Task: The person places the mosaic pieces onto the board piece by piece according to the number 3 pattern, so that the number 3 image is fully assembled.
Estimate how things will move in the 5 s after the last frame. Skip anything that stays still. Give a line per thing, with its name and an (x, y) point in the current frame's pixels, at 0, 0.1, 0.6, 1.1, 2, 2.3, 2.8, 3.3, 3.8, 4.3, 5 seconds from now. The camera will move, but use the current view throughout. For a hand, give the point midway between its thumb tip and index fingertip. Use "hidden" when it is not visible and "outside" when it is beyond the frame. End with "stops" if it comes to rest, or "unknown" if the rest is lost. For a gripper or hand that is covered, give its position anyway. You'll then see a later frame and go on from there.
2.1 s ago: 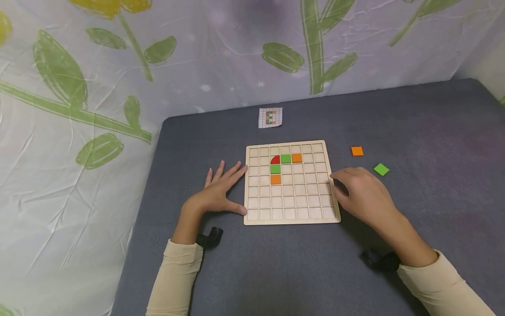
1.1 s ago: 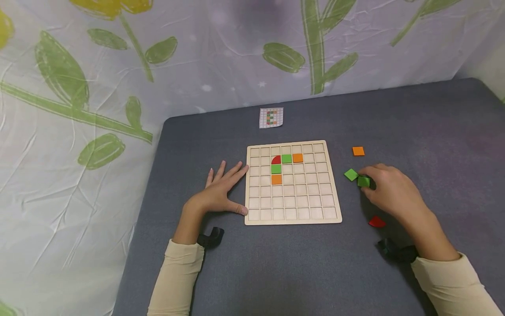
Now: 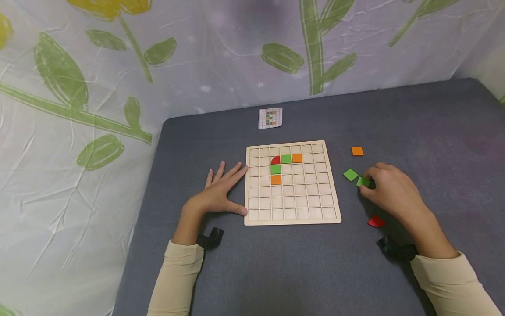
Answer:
green square tile: (363, 183) (363, 183) (364, 182) (361, 181) (352, 181) (349, 180) (341, 178) (335, 178) (325, 177) (320, 177) (309, 177)
right hand: (357, 184) (358, 184) (359, 183) (355, 183) (346, 183) (343, 182) (335, 181) (329, 180) (322, 179) (317, 179) (307, 180)

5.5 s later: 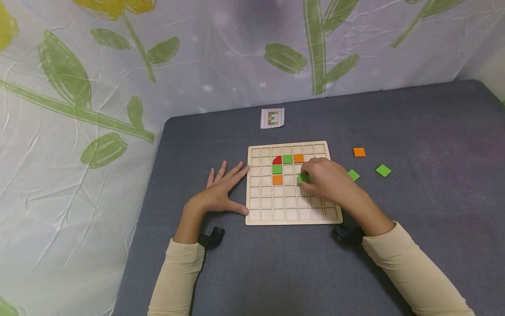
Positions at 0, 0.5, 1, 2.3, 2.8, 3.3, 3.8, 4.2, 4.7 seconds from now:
green square tile: (303, 178) (299, 180) (293, 179) stops
right hand: (300, 182) (295, 182) (290, 182) (285, 181) (284, 181) (286, 181) (289, 183) (298, 181) (314, 176)

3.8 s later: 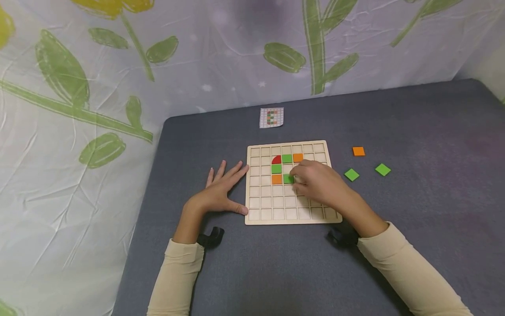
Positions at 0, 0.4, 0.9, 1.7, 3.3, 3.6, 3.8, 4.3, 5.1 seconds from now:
green square tile: (352, 175) (352, 175) (352, 175) (352, 175) (347, 175) (348, 175) (347, 175) (345, 176) (332, 183)
right hand: (289, 183) (298, 181) (314, 175) (340, 174) (345, 179) (345, 178) (345, 178) (346, 180) (333, 186)

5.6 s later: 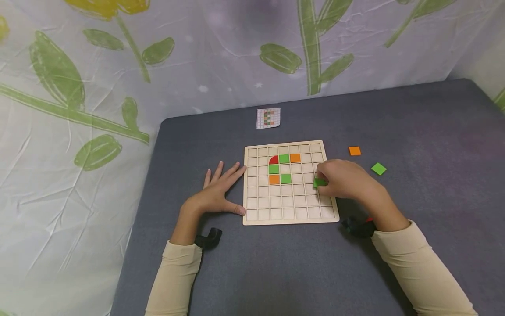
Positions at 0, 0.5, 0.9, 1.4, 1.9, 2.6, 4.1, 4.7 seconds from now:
green square tile: (319, 183) (312, 184) (306, 185) (300, 185) (292, 186) (282, 189) (275, 190) (274, 190)
right hand: (322, 186) (314, 187) (309, 186) (302, 187) (295, 187) (285, 191) (275, 192) (272, 193)

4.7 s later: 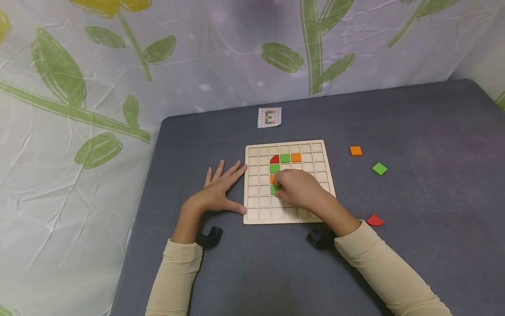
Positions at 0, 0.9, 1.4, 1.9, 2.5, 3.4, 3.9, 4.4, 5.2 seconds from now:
red quarter-circle tile: (375, 220) (375, 220) (375, 220) (375, 220) (375, 220) (363, 224) (362, 221) (360, 222) (356, 227)
right hand: (273, 192) (277, 195) (296, 199) (324, 207) (355, 213) (351, 224) (351, 224) (350, 225) (350, 229)

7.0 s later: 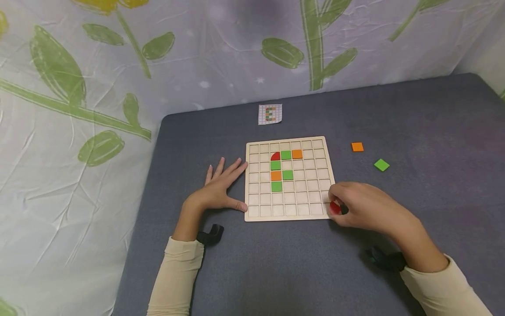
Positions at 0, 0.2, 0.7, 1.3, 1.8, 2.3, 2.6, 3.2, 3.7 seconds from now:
red quarter-circle tile: (335, 208) (329, 206) (319, 201) (309, 198) (300, 196) (293, 194) (289, 194) (282, 195) (278, 195)
right hand: (333, 210) (326, 208) (317, 204) (308, 200) (297, 198) (290, 196) (286, 197) (280, 197) (278, 200)

